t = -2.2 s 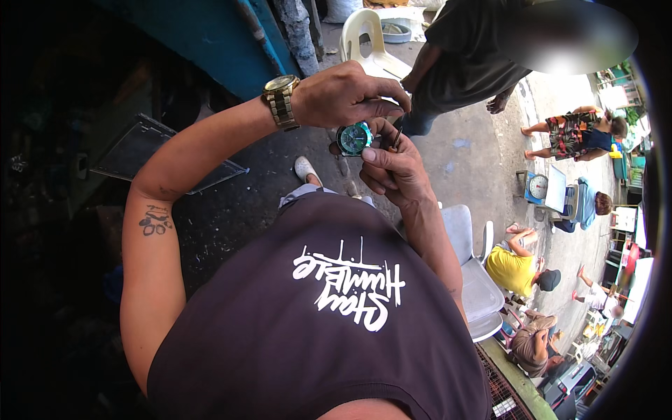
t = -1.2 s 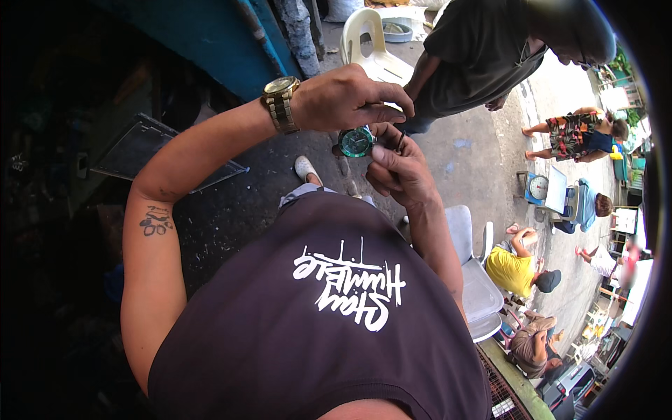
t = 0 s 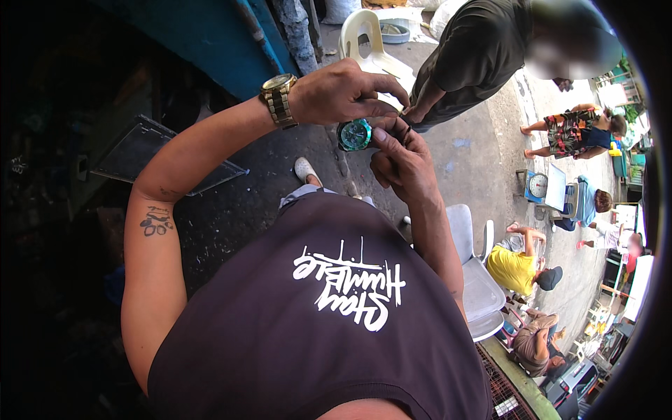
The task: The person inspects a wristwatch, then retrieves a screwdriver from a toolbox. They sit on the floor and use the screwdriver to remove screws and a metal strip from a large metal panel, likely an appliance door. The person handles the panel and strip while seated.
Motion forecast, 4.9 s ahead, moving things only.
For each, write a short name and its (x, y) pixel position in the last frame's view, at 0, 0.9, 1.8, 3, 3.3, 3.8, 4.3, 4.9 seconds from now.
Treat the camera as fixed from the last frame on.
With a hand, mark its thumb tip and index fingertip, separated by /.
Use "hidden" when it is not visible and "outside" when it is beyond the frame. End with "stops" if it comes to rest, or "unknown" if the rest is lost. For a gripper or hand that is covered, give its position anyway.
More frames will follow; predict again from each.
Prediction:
silver wristwatch with green bezel: (354, 134) (348, 127) (397, 117) (375, 119) (375, 121) (375, 119) (373, 119) (379, 132)
left hand: (384, 110)/(404, 100) (331, 141)/(331, 133) (375, 142)/(368, 114) (359, 137)/(355, 107) (360, 136)/(358, 107) (360, 136)/(357, 104) (358, 135)/(356, 102) (364, 145)/(364, 123)
right hand: (381, 129)/(374, 132) (374, 118)/(363, 119) (422, 119)/(411, 116) (407, 124)/(394, 119) (407, 128)/(395, 122) (406, 125)/(392, 123) (405, 124)/(391, 123) (407, 137)/(397, 140)

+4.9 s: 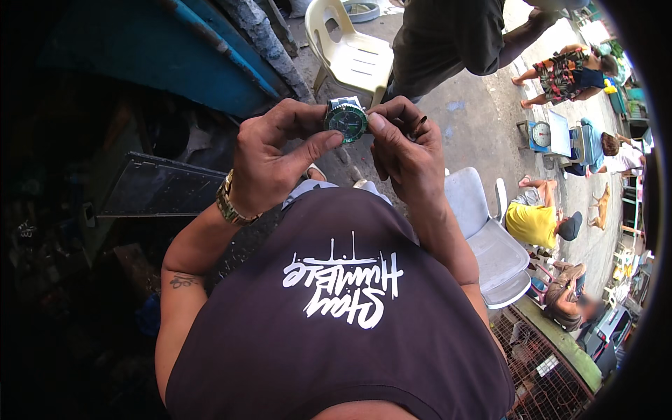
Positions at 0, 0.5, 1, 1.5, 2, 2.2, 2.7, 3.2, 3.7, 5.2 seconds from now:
silver wristwatch with green bezel: (346, 121) (332, 124) (272, 115) (157, 204) (132, 236) (132, 237) (131, 244) (122, 247) (116, 248) (76, 287)
left hand: (333, 138)/(328, 115) (315, 146)/(309, 125) (257, 129)/(256, 114) (159, 209)/(157, 196) (137, 237)/(135, 228) (136, 239)/(135, 228) (135, 246)/(134, 236) (125, 252)/(127, 241) (111, 257)/(113, 244) (75, 292)/(74, 286)
right hand: (376, 119)/(368, 123) (365, 128)/(360, 129) (306, 133)/(297, 109) (163, 217)/(163, 197) (134, 250)/(133, 237) (135, 251)/(132, 239) (134, 258)/(133, 244) (124, 253)/(123, 244) (124, 232)/(126, 227) (96, 258)/(99, 256)

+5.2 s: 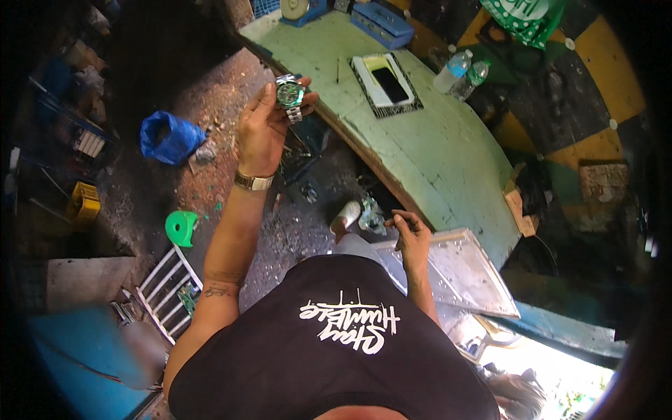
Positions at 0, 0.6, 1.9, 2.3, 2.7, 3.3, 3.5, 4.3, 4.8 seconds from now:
silver wristwatch with green bezel: (290, 94) outside (408, 3) (420, 5) (423, 7) hidden hidden hidden hidden
left hand: (267, 86)/(291, 81) outside (401, 6)/outside (416, 6)/(422, 8) (402, 2)/(420, 5) (433, 25)/(437, 26) (440, 21)/(441, 24) (434, 13)/(433, 14) (382, 2)/(381, 4)
right hand: (398, 216)/(393, 213) (452, 135)/(448, 134) outside outside outside (441, 26)/(445, 30) (447, 35)/(452, 35) (444, 26)/(450, 21) (460, 34)/(471, 32)

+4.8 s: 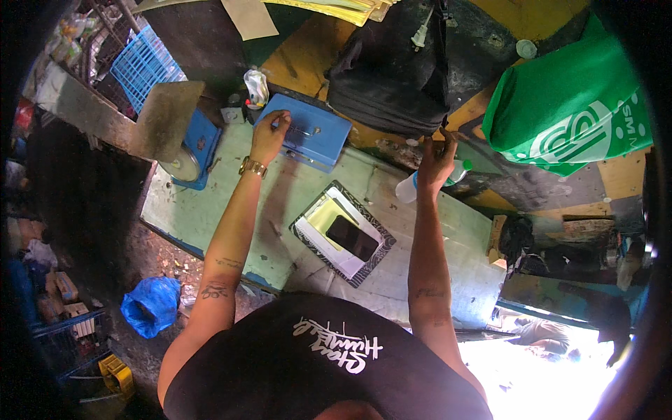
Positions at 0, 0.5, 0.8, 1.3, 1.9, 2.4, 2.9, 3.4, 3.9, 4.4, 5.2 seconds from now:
black shoulder bag: (388, 79) (370, 86) stops
handful of coins: hidden hidden hidden hidden hidden (280, 123) (280, 123) (283, 128) (267, 113) (267, 115) hidden
left hand: (291, 118)/(290, 114) (290, 98)/(288, 90) (306, 89)/(304, 73) (281, 105)/(273, 101) (283, 119)/(285, 125) (275, 110)/(275, 107) (281, 134)/(277, 125) (276, 119)/(274, 116) (263, 112)/(268, 115) (263, 111)/(270, 105) (277, 133)/(275, 125)
right hand: (428, 140)/(443, 131) (420, 175)/(426, 170) (412, 178)/(416, 173) (399, 183)/(399, 178) (374, 195)/(374, 190) (364, 193)/(365, 188) (341, 208)/(341, 205) (353, 210)/(352, 206) (357, 226)/(357, 222) (357, 225)/(358, 221) (360, 230)/(361, 228)

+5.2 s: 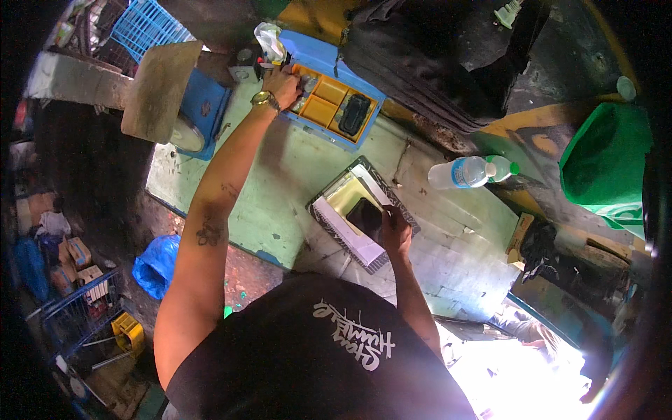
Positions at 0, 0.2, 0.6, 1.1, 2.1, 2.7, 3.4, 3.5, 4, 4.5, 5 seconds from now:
handful of coins: hidden hidden hidden (285, 70) (291, 74) (286, 75) (279, 76) (271, 87) (276, 108) (288, 94) (286, 89)
left hand: (297, 91)/(294, 81) (295, 92)/(293, 83) (297, 84)/(297, 75) (291, 53)/(289, 62) (302, 60)/(301, 65) (291, 78)/(291, 71) (283, 60)/(300, 62) (266, 65)/(292, 60) (252, 80)/(292, 63) (294, 86)/(293, 86) (301, 102)/(299, 96)

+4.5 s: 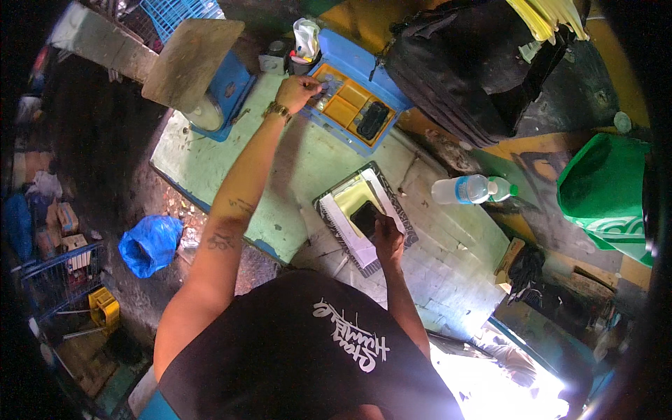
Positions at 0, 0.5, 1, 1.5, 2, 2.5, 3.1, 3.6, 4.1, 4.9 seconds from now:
blue cash box with orange tray: (351, 98) (351, 98) (351, 98) (354, 101) (362, 112) (362, 112) hidden hidden hidden hidden
handful of coins: (316, 92) (313, 88) (310, 84) hidden hidden hidden outside (455, 419) (465, 412) hidden
left hand: (320, 87)/(318, 87) (321, 104)/(319, 98) (315, 82)/(318, 80) (354, 52)/(344, 42) (350, 132)/(346, 138) (384, 335)/(384, 335) outside (456, 418)/(457, 419) (469, 412)/(468, 412) (475, 402)/(475, 401)
right hand: (378, 222)/(380, 216) (380, 223)/(382, 218) (383, 224)/(386, 219) (383, 235)/(388, 227) (387, 282)/(391, 275) (381, 367)/(383, 364) (348, 396)/(348, 395) (384, 410)/(384, 409) (404, 407)/(404, 406) (421, 410)/(420, 410)

